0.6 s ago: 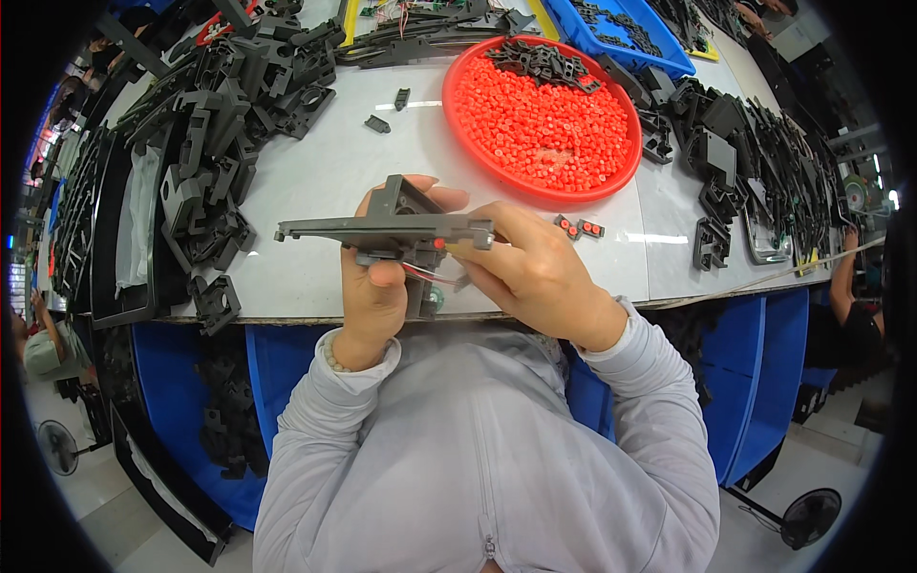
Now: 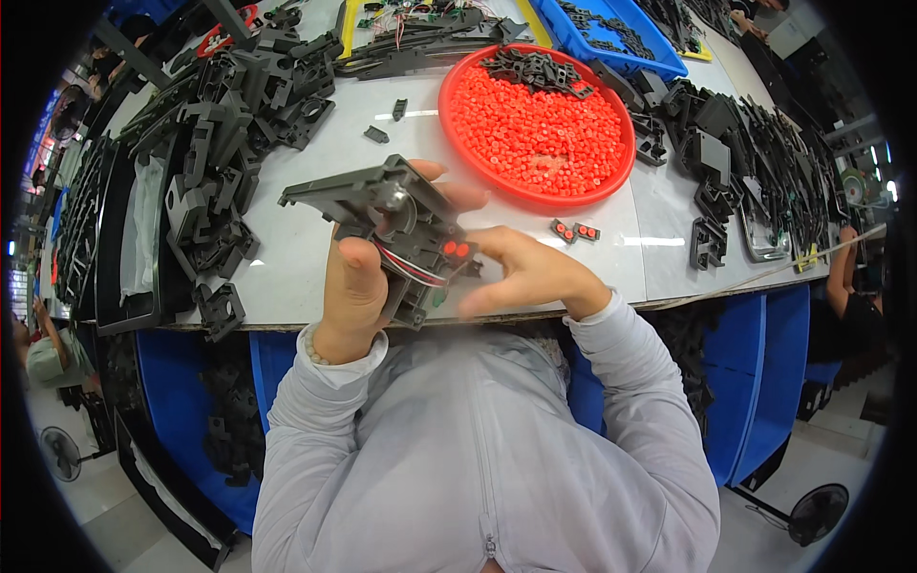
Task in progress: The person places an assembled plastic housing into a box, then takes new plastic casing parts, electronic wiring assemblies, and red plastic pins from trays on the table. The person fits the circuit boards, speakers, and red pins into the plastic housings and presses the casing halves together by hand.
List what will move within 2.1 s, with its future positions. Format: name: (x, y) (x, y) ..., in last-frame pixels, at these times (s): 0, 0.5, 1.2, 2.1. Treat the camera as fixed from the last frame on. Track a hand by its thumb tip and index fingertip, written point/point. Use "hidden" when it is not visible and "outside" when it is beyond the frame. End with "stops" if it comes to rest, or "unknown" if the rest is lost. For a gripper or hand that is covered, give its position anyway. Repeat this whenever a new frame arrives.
dark gray plastic housing assembly: (394, 226) (367, 235) (363, 248) (377, 253)
small circuit board with wires: (437, 295) (472, 278) (471, 261) (439, 251)
left hand: (338, 251)/(432, 165) (390, 254)/(418, 187) (398, 253)/(390, 186) (404, 280)/(404, 187)
right hand: (459, 308)/(433, 263) (473, 257)/(459, 291) (473, 284)/(477, 245) (457, 262)/(457, 243)

